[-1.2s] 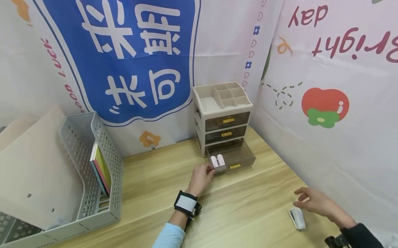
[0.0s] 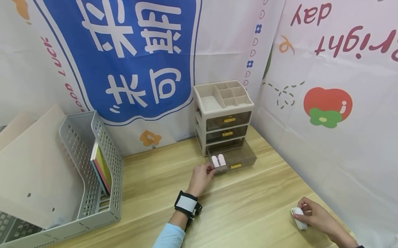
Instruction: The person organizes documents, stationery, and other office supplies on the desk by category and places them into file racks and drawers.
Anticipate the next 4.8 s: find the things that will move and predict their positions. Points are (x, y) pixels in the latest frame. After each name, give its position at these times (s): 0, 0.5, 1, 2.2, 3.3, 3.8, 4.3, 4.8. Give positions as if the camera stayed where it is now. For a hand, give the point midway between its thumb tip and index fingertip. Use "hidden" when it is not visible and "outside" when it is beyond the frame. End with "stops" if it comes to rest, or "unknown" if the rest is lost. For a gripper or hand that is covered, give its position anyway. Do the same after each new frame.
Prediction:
white mini stapler: (299, 218) (280, 201) (253, 173) (227, 159) stops
left hand: (210, 170) (209, 170) (209, 171) (209, 171) (205, 165) (199, 136) (200, 138) unknown
right hand: (290, 213) (272, 193) (244, 169) (220, 159) (229, 159) (238, 170) (233, 167) unknown

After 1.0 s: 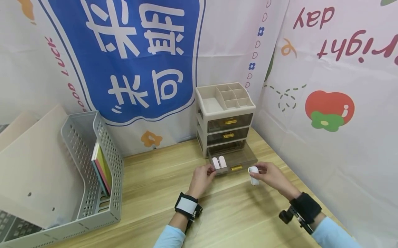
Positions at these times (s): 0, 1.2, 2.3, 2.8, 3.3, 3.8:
white mini stapler: (254, 175) (228, 160) stops
left hand: (210, 172) (209, 172) (206, 167) (200, 138) (201, 140) unknown
right hand: (245, 171) (221, 160) (230, 161) (239, 172) (234, 168) unknown

